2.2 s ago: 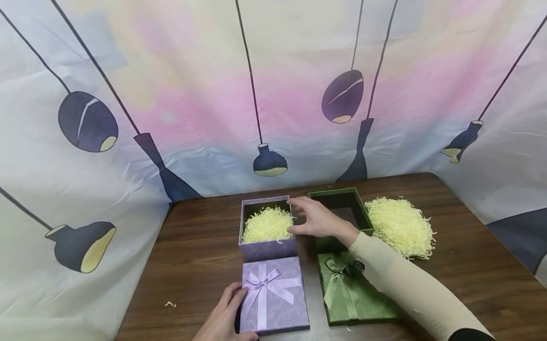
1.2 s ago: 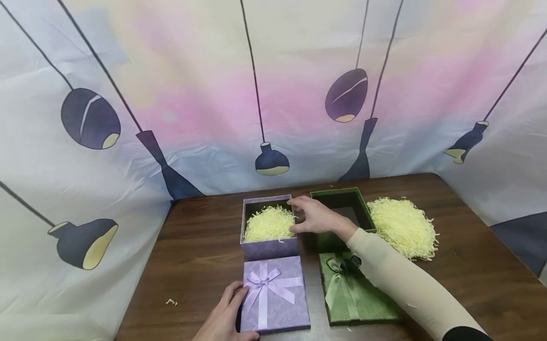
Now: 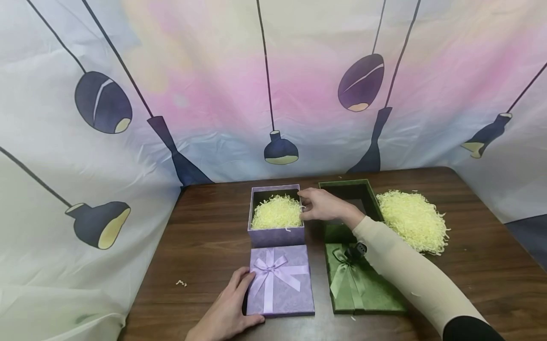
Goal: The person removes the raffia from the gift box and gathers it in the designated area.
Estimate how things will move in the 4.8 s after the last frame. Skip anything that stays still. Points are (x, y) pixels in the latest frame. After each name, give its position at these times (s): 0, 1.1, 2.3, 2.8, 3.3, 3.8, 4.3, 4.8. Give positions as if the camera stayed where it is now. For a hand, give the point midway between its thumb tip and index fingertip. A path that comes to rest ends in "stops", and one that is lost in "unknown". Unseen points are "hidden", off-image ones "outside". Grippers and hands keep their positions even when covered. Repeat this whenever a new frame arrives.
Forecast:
small bunch of yellow raffia: (277, 214) (277, 214) (277, 214) (277, 214) (277, 214) (277, 214) (277, 214) (288, 214)
left hand: (253, 297) (254, 294) (262, 223) (268, 216) (274, 216) (275, 218) (276, 217) (276, 212)

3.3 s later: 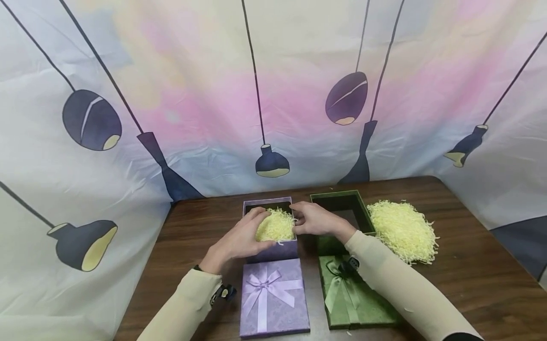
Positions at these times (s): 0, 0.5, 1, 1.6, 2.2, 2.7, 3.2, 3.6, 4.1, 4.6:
left hand: (266, 228) (267, 230) (269, 229) (269, 224) (273, 227) (275, 229) (277, 229) (279, 231) (276, 231) (273, 230)

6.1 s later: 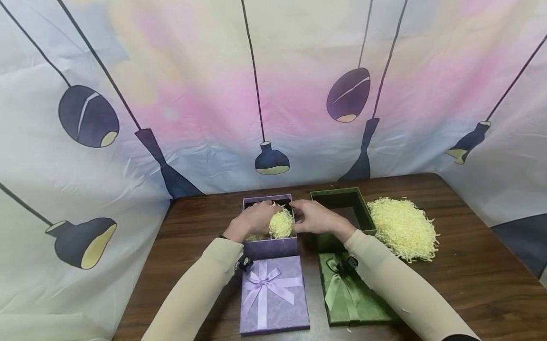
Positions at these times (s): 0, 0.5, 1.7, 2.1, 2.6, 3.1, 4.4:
small bunch of yellow raffia: (279, 224) (279, 221) (276, 215) (273, 214) (268, 212) (264, 211) (230, 214)
left hand: (270, 223) (270, 219) (269, 213) (264, 211) (259, 209) (250, 206) (226, 210)

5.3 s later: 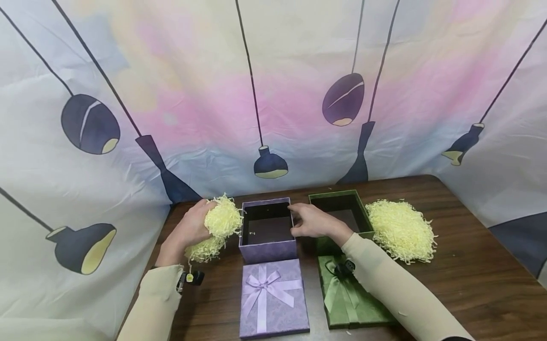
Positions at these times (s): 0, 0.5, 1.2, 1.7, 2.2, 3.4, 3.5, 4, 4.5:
small bunch of yellow raffia: (220, 224) (219, 231) (223, 236) (224, 237) (224, 239) (225, 244) (225, 243) (225, 244) (223, 247)
left hand: (207, 219) (205, 225) (211, 232) (212, 234) (212, 237) (214, 241) (214, 242) (215, 243) (217, 246)

